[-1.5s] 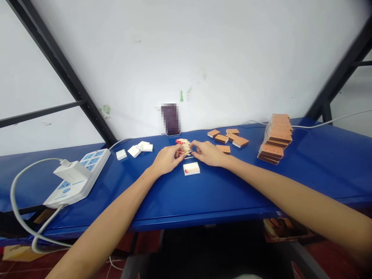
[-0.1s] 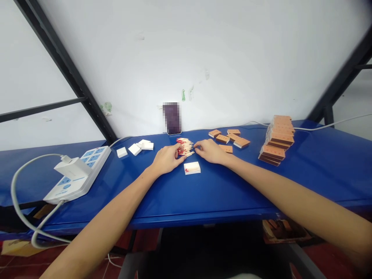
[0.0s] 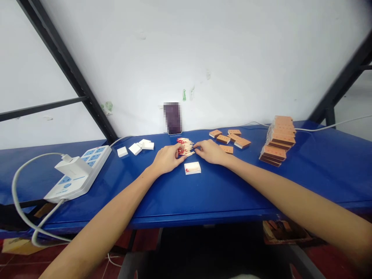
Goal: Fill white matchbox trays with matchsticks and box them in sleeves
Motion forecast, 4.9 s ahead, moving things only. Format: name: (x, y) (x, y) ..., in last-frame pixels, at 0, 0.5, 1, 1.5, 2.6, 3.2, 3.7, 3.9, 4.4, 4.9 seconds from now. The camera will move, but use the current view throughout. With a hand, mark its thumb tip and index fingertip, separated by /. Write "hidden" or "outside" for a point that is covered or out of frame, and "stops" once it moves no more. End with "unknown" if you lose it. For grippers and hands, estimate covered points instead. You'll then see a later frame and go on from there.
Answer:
left hand: (186, 157)/(181, 155) (185, 157)/(181, 155) (183, 157)/(184, 152) (184, 157)/(183, 157) (185, 158)/(183, 159) (184, 158)/(183, 160) (184, 158)/(183, 160) (184, 158)/(183, 160) (179, 159)/(181, 156) (180, 158)/(180, 158)
right hand: (197, 150)/(193, 148) (195, 151)/(192, 151) (194, 153)/(192, 154) (194, 153)/(194, 156) (195, 152)/(192, 152) (194, 153)/(193, 155) (196, 154)/(199, 156) (198, 152)/(201, 154) (192, 153)/(193, 155) (193, 154)/(195, 154)

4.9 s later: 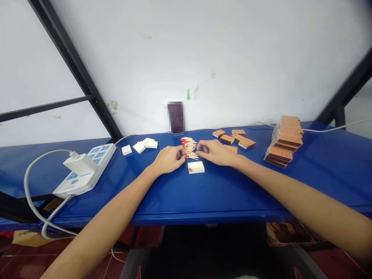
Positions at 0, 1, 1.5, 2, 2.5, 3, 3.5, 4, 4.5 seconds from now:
left hand: (184, 157)/(183, 157) (184, 158)/(182, 160) (184, 155)/(182, 159) (188, 165)/(187, 164) (192, 169)/(190, 169) (187, 158)/(187, 162) stops
right hand: (197, 153)/(199, 153) (196, 158)/(195, 159) (196, 159)/(194, 162) (197, 161)/(195, 162) (198, 161)/(197, 163) (198, 163)/(198, 165) (198, 157)/(196, 158) stops

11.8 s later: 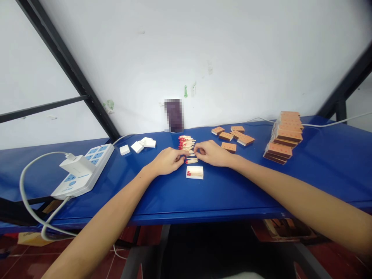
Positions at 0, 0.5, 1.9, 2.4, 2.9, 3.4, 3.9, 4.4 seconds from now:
left hand: (184, 159)/(191, 156) (182, 156)/(183, 153) (181, 155)/(184, 154) (183, 157)/(185, 156) (182, 156)/(184, 157) (184, 157)/(184, 159) (185, 157)/(186, 158) (189, 159)/(188, 158)
right hand: (197, 155)/(196, 157) (195, 155)/(194, 157) (196, 154)/(191, 155) (196, 154)/(193, 156) (197, 154)/(193, 156) (198, 154)/(194, 157) (197, 155)/(194, 158) (192, 162)/(192, 160)

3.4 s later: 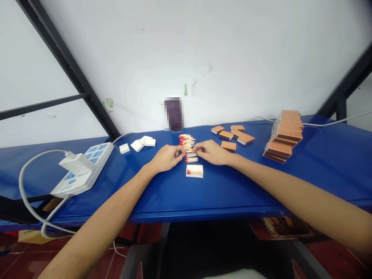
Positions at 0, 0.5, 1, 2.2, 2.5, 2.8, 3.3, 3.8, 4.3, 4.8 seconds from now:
small bunch of red-tipped matchsticks: (192, 159) (192, 159) (191, 157) (191, 157) (191, 157) (191, 156) (191, 155) (191, 155) (193, 163) (193, 167)
left hand: (183, 155)/(184, 157) (185, 155)/(186, 157) (189, 157)/(188, 156) (190, 158)/(188, 159) (190, 158)/(188, 159) (189, 158)/(187, 159) (190, 157)/(189, 158) (191, 158)/(189, 158) (194, 167)/(187, 171) (191, 170)/(191, 169)
right hand: (198, 152)/(194, 155) (197, 154)/(194, 156) (192, 161)/(192, 158) (192, 158)/(195, 159) (192, 158)/(196, 159) (192, 157)/(194, 157) (192, 156)/(194, 156) (193, 157)/(194, 155) (195, 167)/(203, 169) (197, 168)/(200, 167)

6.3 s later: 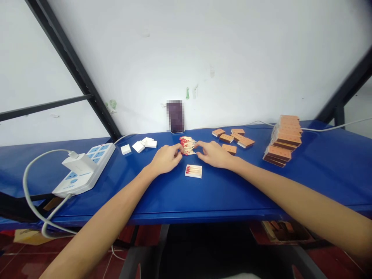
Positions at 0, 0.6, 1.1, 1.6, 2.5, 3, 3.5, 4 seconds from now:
left hand: (180, 154)/(183, 154) (181, 156)/(184, 156) (183, 157)/(186, 155) (186, 158)/(186, 158) (187, 159)/(185, 162) (183, 150)/(183, 151) (185, 156)/(188, 157) (184, 159)/(183, 161)
right hand: (199, 153)/(195, 149) (197, 156)/(197, 157) (196, 155)/(196, 156) (196, 151)/(189, 146) (195, 151)/(194, 153) (195, 156)/(196, 157) (197, 155)/(196, 156) (197, 155)/(199, 158)

